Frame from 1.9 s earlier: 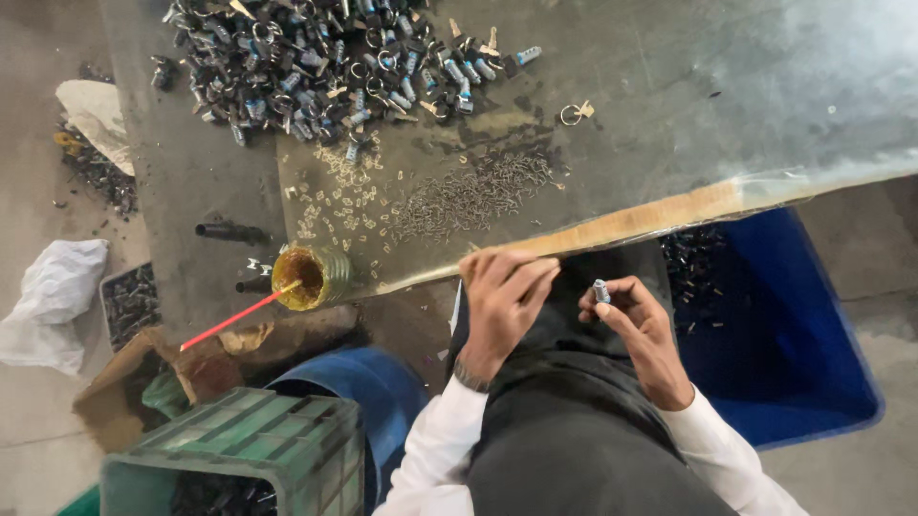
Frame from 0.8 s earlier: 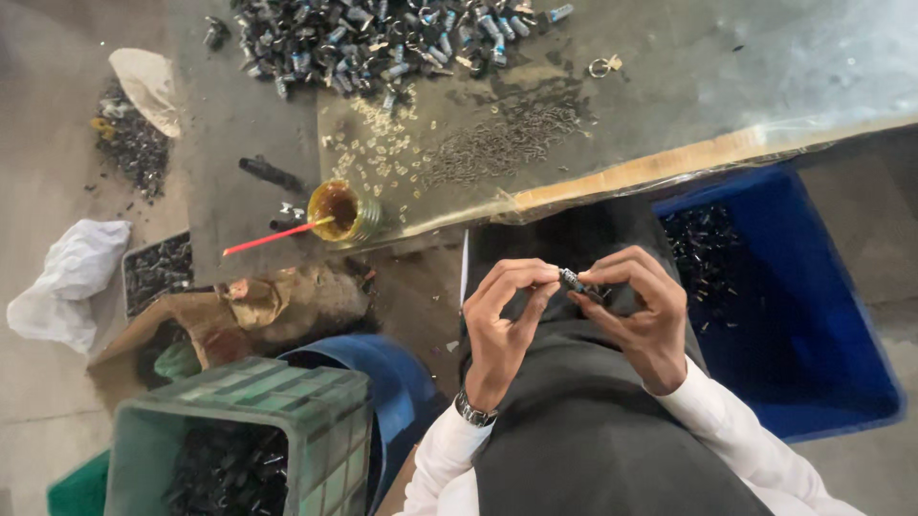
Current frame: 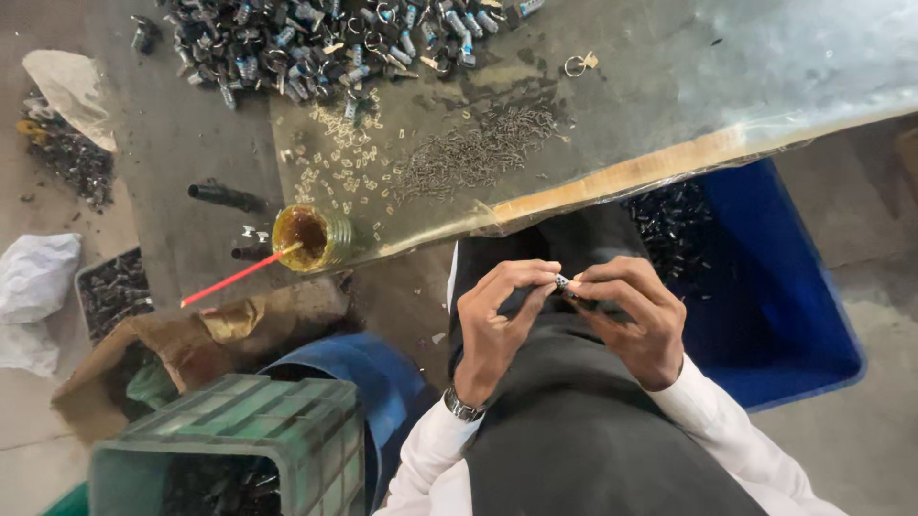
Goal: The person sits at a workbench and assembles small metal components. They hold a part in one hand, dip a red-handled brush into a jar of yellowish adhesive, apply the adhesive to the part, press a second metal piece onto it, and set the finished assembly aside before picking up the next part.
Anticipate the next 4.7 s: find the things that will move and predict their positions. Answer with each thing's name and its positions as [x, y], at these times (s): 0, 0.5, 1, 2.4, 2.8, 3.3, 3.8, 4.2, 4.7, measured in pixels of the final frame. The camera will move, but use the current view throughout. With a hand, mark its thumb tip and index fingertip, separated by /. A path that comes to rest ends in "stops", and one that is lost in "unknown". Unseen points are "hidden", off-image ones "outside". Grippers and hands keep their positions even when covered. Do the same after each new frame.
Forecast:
red-handled brush: [240, 275] [240, 275] [240, 275] [240, 275] [240, 275] [240, 275] [245, 272] [360, 287] [443, 285]
metal lock cylinder with black key: [567, 284] [547, 278] [547, 293] [570, 276] [548, 281] [545, 289] [539, 286] [529, 273] [540, 275]
left hand: [551, 284]/[547, 275] [535, 284]/[528, 275] [540, 302]/[529, 288] [561, 280]/[556, 270] [538, 287]/[533, 276] [535, 290]/[528, 280] [248, 290]/[219, 286] [332, 296]/[339, 293] [413, 291]/[421, 286]
right hand: [573, 301]/[578, 284] [553, 292]/[561, 284] [569, 310]/[560, 300] [568, 294]/[565, 266] [546, 298]/[547, 276] [545, 302]/[540, 288] [549, 292]/[539, 286] [540, 285]/[531, 275] [552, 285]/[542, 275]

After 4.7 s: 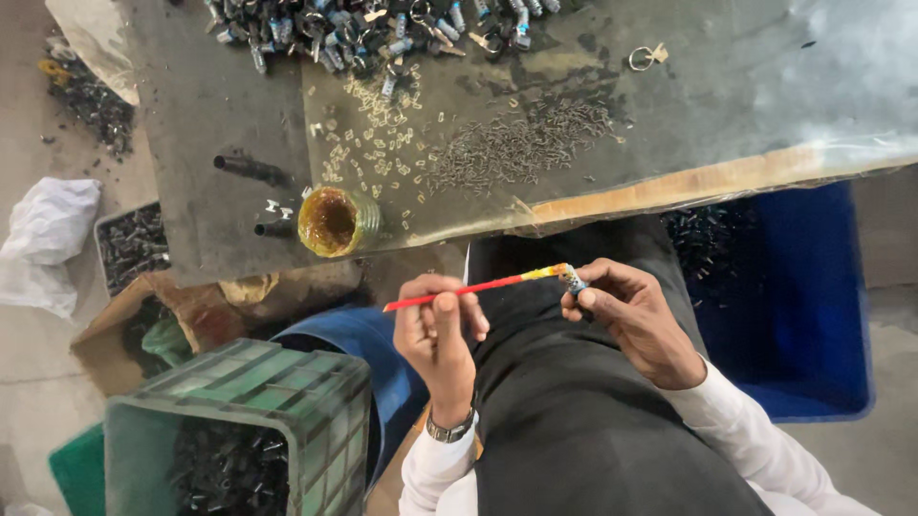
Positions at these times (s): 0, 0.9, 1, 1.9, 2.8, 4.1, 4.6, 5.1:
red-handled brush: [476, 288] [280, 267] stops
metal lock cylinder with black key: hidden hidden hidden [611, 258] [612, 254] [639, 250] [589, 269] [586, 272]
left hand: [444, 292]/[452, 286] [331, 277]/[315, 278] [437, 212]/[430, 201] [590, 242]/[586, 233] [578, 254]/[580, 244] [557, 257]/[554, 250] [572, 270]/[572, 260] [566, 272]/[565, 261]
right hand: [588, 295]/[577, 282] [747, 247]/[793, 224] [709, 239]/[744, 216] [620, 260]/[614, 256] [595, 257]/[579, 261] [651, 252]/[616, 233] [594, 283]/[597, 268] [581, 282]/[592, 264]

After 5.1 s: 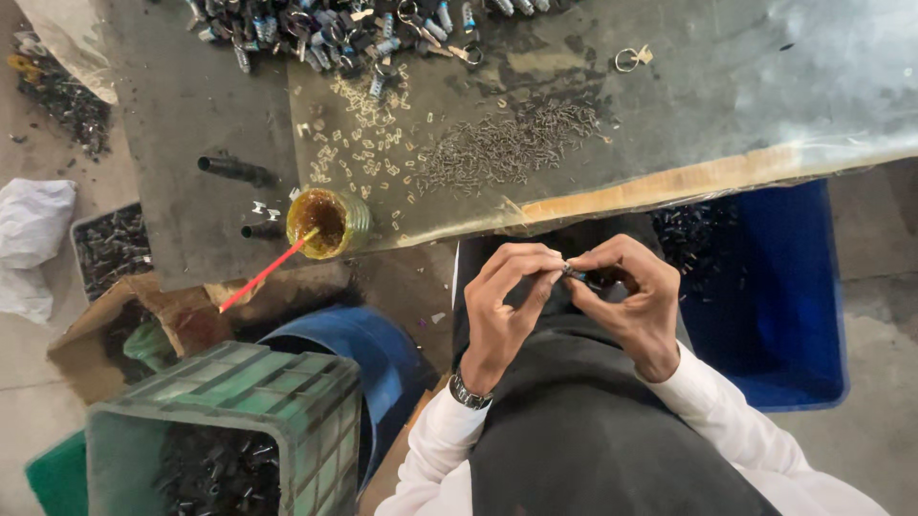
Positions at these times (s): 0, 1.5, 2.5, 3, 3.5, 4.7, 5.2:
red-handled brush: [268, 271] [272, 270] [416, 285] [347, 301] [264, 273] stops
metal lock cylinder with black key: [575, 271] [510, 289] [520, 276] [538, 272] hidden hidden hidden
left hand: [555, 271]/[555, 260] [298, 275]/[261, 268] [387, 288]/[397, 283] [319, 314]/[330, 304] [321, 297]/[308, 296] [608, 265]/[602, 249] [574, 220]/[575, 201]
right hand: [570, 280]/[581, 263] [525, 289]/[513, 272] [515, 287]/[527, 264] [546, 285]/[554, 264] [717, 243]/[737, 225] [616, 248]/[591, 251] [580, 270]/[579, 255]

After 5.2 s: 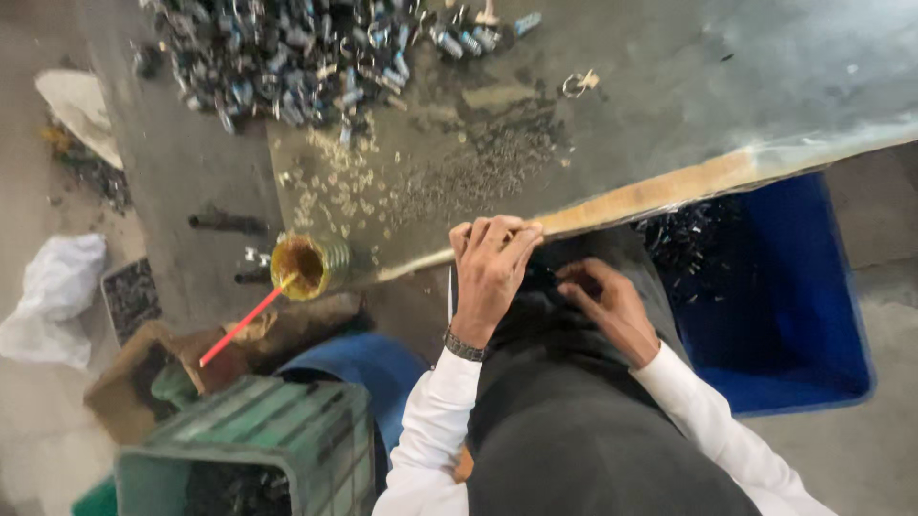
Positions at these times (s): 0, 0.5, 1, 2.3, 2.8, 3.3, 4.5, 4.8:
metal lock cylinder with black key: [566, 272] [565, 281] [564, 288] [567, 286] [559, 279] [560, 273] [585, 257] [589, 257]
left hand: [542, 242]/[540, 225] [525, 296]/[523, 287] [518, 281]/[517, 278] [537, 320]/[535, 316] [563, 324]/[557, 307] [471, 321]/[474, 316] [531, 299]/[530, 293] [532, 298]/[530, 290]
right hand: [561, 287]/[560, 272] [507, 282]/[504, 263] [563, 283]/[549, 284] [571, 274]/[556, 287] [565, 269]/[551, 279] [572, 275]/[549, 279] [589, 265]/[577, 257] [590, 267]/[583, 258]

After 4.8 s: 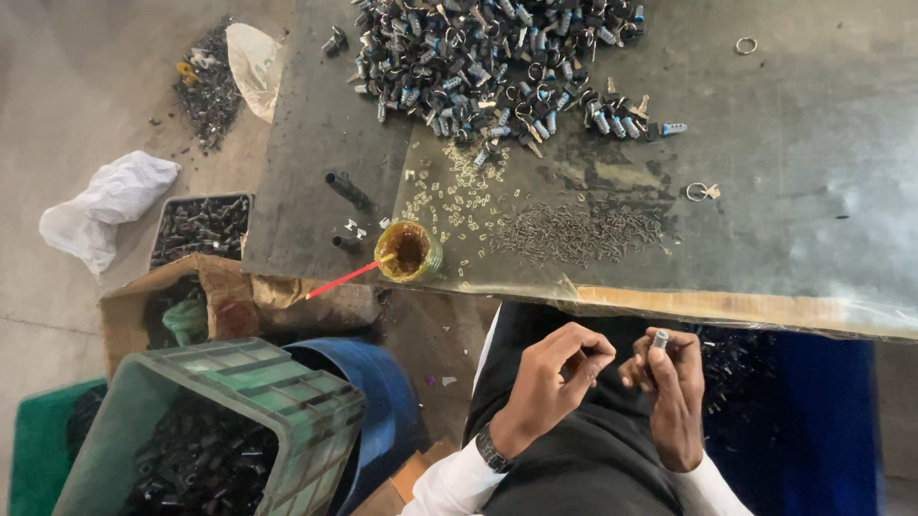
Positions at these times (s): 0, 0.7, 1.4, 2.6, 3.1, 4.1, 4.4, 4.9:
metal lock cylinder with black key: [658, 343] [636, 347] [630, 343] [623, 345] [624, 345] [615, 361] stops
left hand: [604, 357]/[606, 349] [582, 338]/[580, 335] [584, 339]/[583, 337] [589, 346]/[589, 341] [577, 333]/[578, 331] [607, 355]/[606, 346] stops
right hand: [658, 352]/[652, 342] [636, 348]/[630, 338] [635, 347]/[624, 340] [635, 345]/[614, 343] [633, 347]/[615, 344] [599, 378]/[618, 366] [603, 379]/[623, 371] [608, 373]/[626, 367]

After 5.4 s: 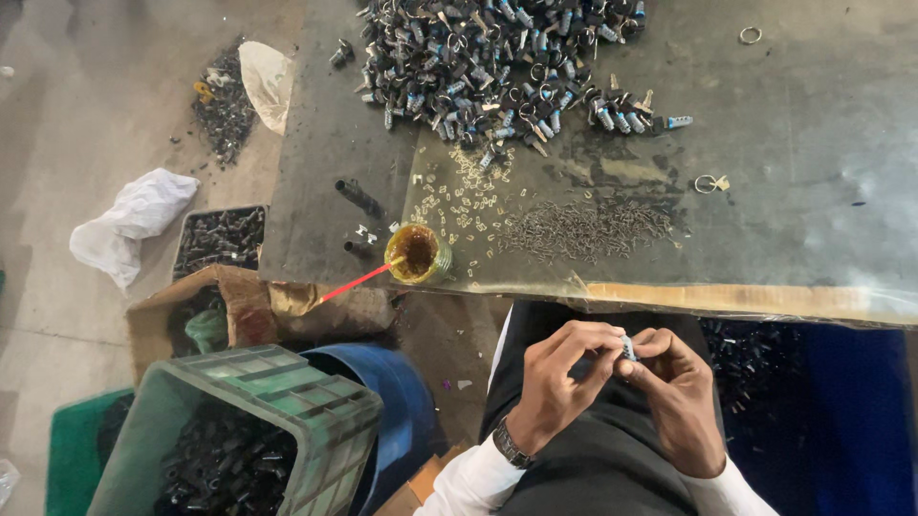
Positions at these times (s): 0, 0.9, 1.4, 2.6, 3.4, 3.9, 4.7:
red-handled brush: [361, 280] [361, 280] [361, 280] [501, 328] [357, 274] stops
metal lock cylinder with black key: [628, 348] [620, 356] [608, 362] [588, 351] hidden hidden hidden
handful of lock cylinders with keys: [620, 115] [620, 115] [620, 115] [620, 115] [620, 115] [620, 115] [588, 200]
left hand: [617, 351]/[614, 341] [610, 357]/[606, 341] [403, 311]/[390, 298] [471, 316]/[479, 324] [311, 319]/[302, 307] [596, 120]/[619, 86] [593, 205]/[597, 195]
right hand: [621, 366]/[636, 360] [618, 373]/[629, 361] [607, 380]/[614, 370] [595, 363]/[600, 356] [744, 352]/[755, 344] [710, 346]/[728, 331] [652, 360]/[659, 325]

